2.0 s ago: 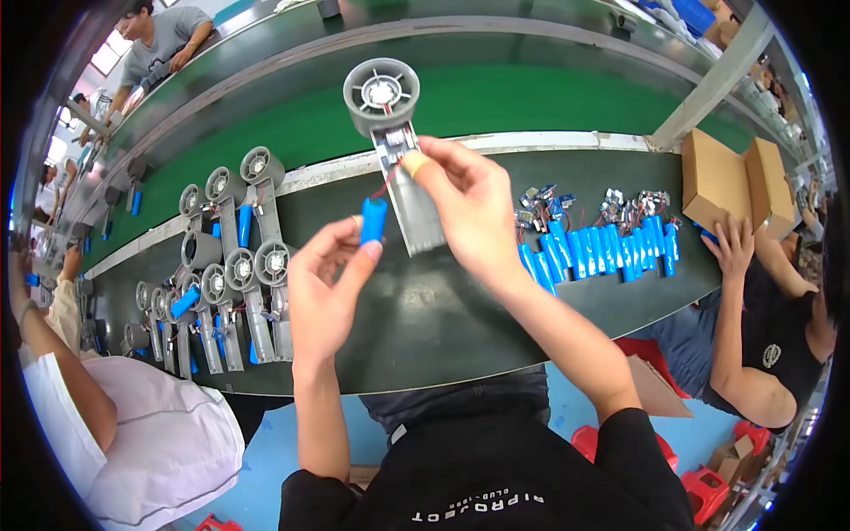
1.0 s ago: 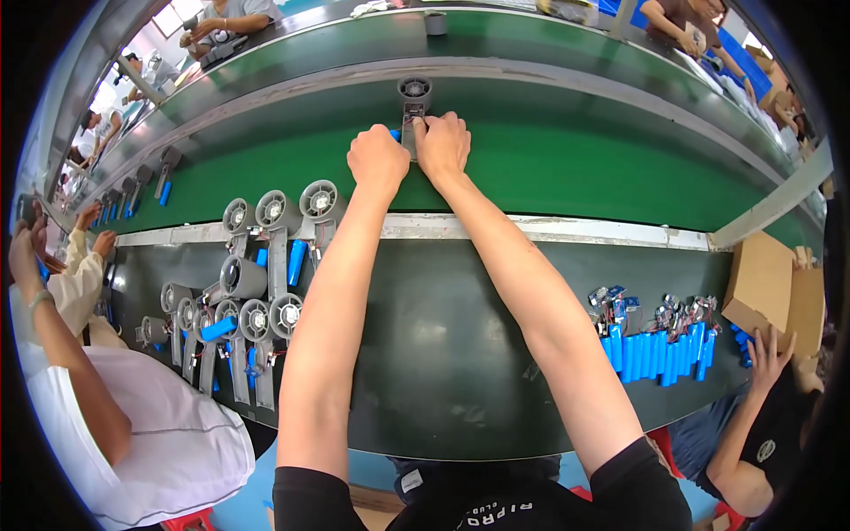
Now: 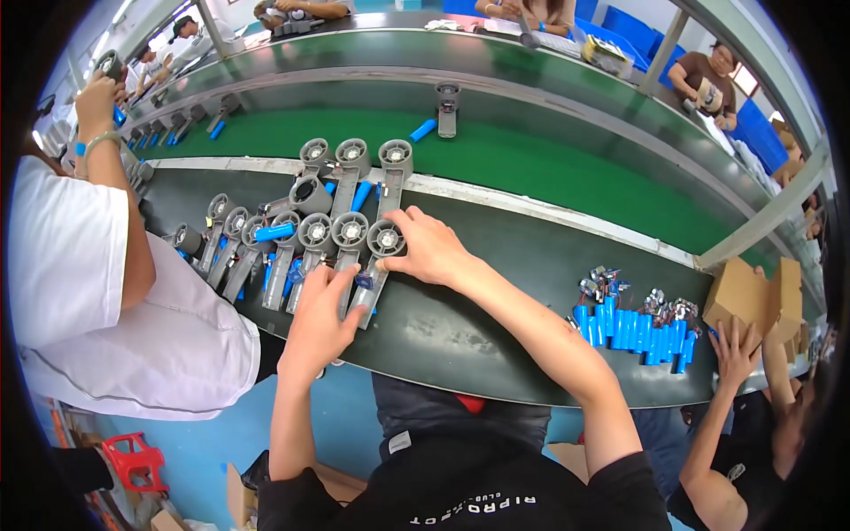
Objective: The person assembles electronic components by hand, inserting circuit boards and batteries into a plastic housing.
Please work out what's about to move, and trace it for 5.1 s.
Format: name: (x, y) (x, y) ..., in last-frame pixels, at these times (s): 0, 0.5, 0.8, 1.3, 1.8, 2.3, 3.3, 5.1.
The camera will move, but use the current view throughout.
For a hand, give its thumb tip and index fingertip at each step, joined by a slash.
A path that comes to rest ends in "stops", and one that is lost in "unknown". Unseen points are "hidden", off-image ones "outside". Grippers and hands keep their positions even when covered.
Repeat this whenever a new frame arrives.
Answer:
gray plastic fan housing: (377, 263) (443, 290) (490, 315) (498, 291) stops
blue cylindrical battery: (361, 310) (400, 322) (448, 342) (444, 326) (458, 315) (482, 333) (464, 337) (507, 344)
small circuit board with display: (364, 280) (417, 313) (470, 334) (484, 308) (497, 312) (519, 295) (497, 307) (494, 315)
left hand: (360, 311)/(353, 270) (437, 322)/(432, 299) (491, 354)/(461, 333) (459, 331)/(467, 307) (482, 307)/(482, 299) (485, 338)/(491, 307) (461, 315)/(459, 295) (474, 333)/(467, 320)
right hand: (384, 272)/(392, 224) (452, 306)/(447, 249) (503, 329)/(497, 257) (502, 295)/(501, 243) (488, 329)/(504, 303) (514, 310)/(524, 292) (501, 321)/(498, 310) (517, 311)/(492, 327)

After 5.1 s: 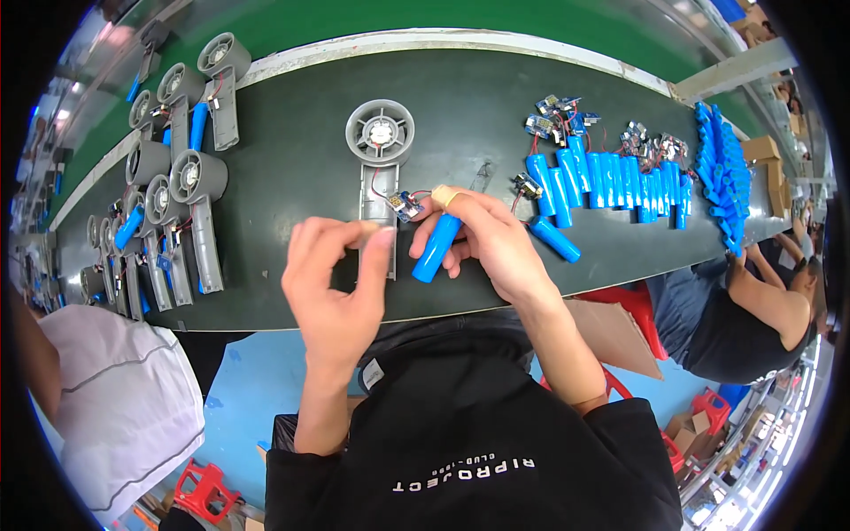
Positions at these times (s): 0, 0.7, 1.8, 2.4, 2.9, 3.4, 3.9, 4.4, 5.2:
gray plastic fan housing: (380, 170) (380, 170) (380, 170) (392, 176) (398, 175) (400, 168) (386, 162) stops
blue cylindrical battery: (437, 247) (449, 239) (455, 195) (484, 230) (475, 207) (478, 232) (465, 199) (458, 213) (474, 194)
small circuit board with display: (405, 206) (384, 199) (384, 209) (411, 197) (405, 198) (407, 187) (398, 173) (397, 182) (403, 180)
left hand: (385, 241)/(368, 227) (364, 205)/(375, 207) (369, 214)/(370, 216) (379, 211)/(394, 175) (410, 220)/(404, 175) (408, 205)/(399, 172) (389, 195)/(380, 173) (397, 198)/(386, 176) (404, 201)/(386, 172)
right hand: (440, 188)/(413, 219) (397, 236)/(409, 243) (398, 196)/(392, 188) (429, 195)/(418, 184) (427, 192)/(424, 182) (425, 184)/(419, 185) (420, 180)/(420, 164) (429, 194)/(409, 163) (427, 178)/(408, 152)

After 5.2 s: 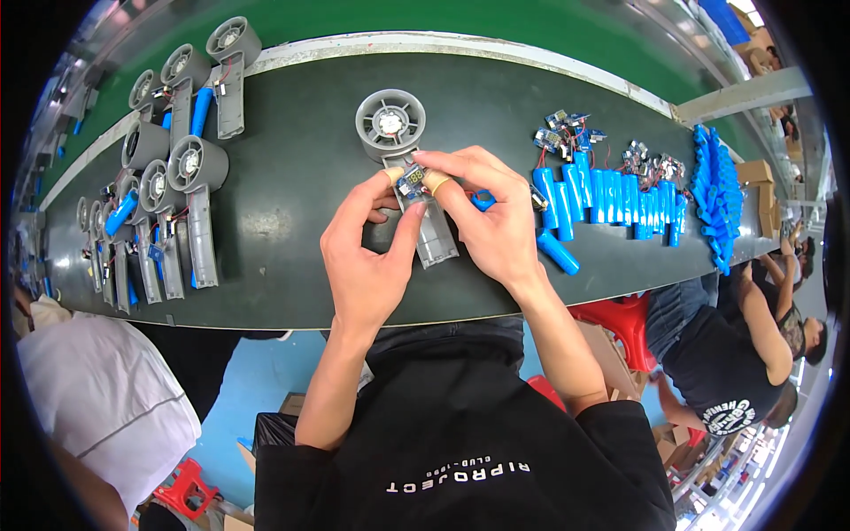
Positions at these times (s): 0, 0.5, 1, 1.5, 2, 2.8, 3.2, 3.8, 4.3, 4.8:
gray plastic fan housing: (402, 162) (405, 158) (401, 164) (405, 161) (404, 159) (398, 160) (397, 162) (394, 168) (402, 179) (415, 180)
blue cylindrical battery: (482, 203) (476, 189) (469, 196) (464, 197) (464, 194) (461, 192) (457, 203) (468, 232) (487, 226) (500, 224)
left hand: (411, 206)/(396, 174) (406, 203)/(385, 166) (405, 207)/(381, 169) (408, 207)/(393, 181) (410, 207)/(397, 181) (398, 160)/(411, 183) (396, 161)/(409, 187) (388, 165)/(406, 183) (395, 182)/(411, 182) (404, 200)/(424, 192)
right hand: (437, 184)/(420, 156) (429, 177)/(414, 156) (426, 177)/(418, 158) (422, 181)/(417, 159) (422, 173)/(437, 137) (415, 171)/(419, 161) (419, 182)/(422, 159) (449, 165)/(418, 167) (439, 193)/(430, 178) (443, 196)/(438, 174)

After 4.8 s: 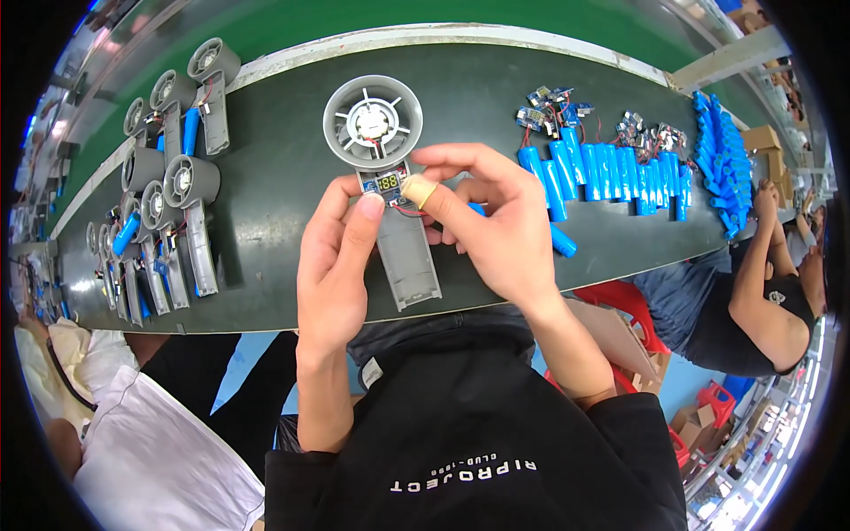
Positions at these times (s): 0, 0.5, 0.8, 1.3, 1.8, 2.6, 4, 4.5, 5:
gray plastic fan housing: (385, 174) (384, 176) (387, 178) (389, 180) (391, 181) (349, 184) (355, 178) (374, 182) (376, 175)
blue cylindrical battery: (477, 210) (479, 240) (479, 239) (480, 237) (466, 248) (442, 265) (409, 300) (391, 304) (404, 325)
small circuit board with display: (386, 187) (382, 199) (382, 199) (384, 202) (383, 205) (354, 200) (361, 190) (375, 199) (378, 192)
left hand: (373, 195)/(397, 185) (387, 246)/(384, 182) (393, 247)/(389, 182) (392, 245)/(395, 181) (393, 250)/(399, 183) (338, 209)/(346, 184) (350, 201)/(362, 158) (353, 204)/(376, 158) (364, 205)/(395, 170)
right hand: (414, 187)/(409, 166) (419, 210)/(405, 177) (416, 208)/(402, 185) (414, 202)/(411, 185) (418, 209)/(409, 191) (394, 254)/(389, 195) (432, 195)/(439, 178) (410, 205)/(403, 191) (413, 198)/(403, 196)

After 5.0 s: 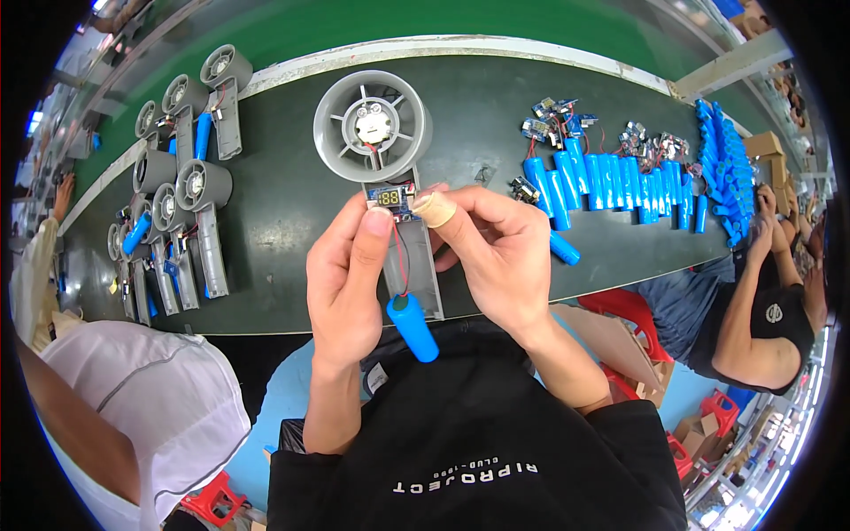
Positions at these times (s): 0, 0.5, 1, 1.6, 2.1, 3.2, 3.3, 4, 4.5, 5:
gray plastic fan housing: (389, 182) (400, 173) (400, 179) (394, 182) (393, 174) (407, 171) (409, 171) (397, 170) (410, 170) (418, 172)
blue cylindrical battery: (413, 328) (419, 319) (442, 307) (436, 305) (427, 303) (436, 299) (436, 299) (448, 307) (452, 315) (432, 302)
small circuit board with display: (390, 199) (403, 188) (408, 191) (404, 191) (408, 193) (424, 190) (424, 190) (407, 187) (417, 190) (410, 188)
left hand: (377, 211)/(407, 178) (382, 201)/(417, 180) (389, 197)/(417, 200) (409, 202)/(409, 205) (382, 206)/(392, 177) (399, 209)/(410, 175) (400, 211)/(413, 176) (367, 212)/(359, 177) (418, 233)/(425, 186) (405, 208)/(430, 193)
right hand: (424, 205)/(415, 203) (427, 207)/(414, 174) (436, 208)/(423, 167) (431, 214)/(425, 170) (428, 215)/(418, 168) (438, 213)/(432, 167) (439, 211)/(434, 167) (444, 196)/(421, 170) (450, 200)/(428, 185) (438, 203)/(434, 171)

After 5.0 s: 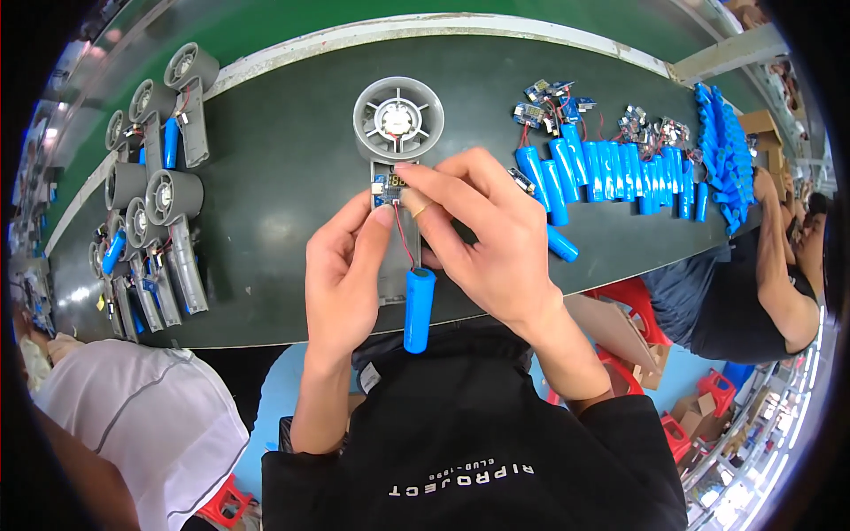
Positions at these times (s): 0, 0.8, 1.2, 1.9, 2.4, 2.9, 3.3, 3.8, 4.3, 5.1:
gray plastic fan housing: (397, 167) (397, 172) (397, 170) (394, 172) (390, 171) (389, 173) (387, 170) stops
blue cylindrical battery: (418, 311) (411, 292) (409, 291) (404, 292) stops
left hand: (384, 209)/(412, 189) (391, 213)/(407, 187) (390, 210)/(408, 188) (386, 206)/(412, 196) (386, 195)/(414, 197) (383, 193)/(411, 200) (383, 190)/(409, 203) (378, 191)/(406, 195) (370, 191)/(405, 181) (374, 171)/(407, 186)
right hand: (420, 200)/(414, 167) (409, 189)/(409, 172) (415, 194)/(412, 174) (418, 199)/(407, 179) (419, 197)/(405, 178) (417, 196)/(409, 174) (414, 192)/(407, 172) (406, 179)/(407, 170) (404, 182)/(405, 178) (412, 176)/(404, 182)

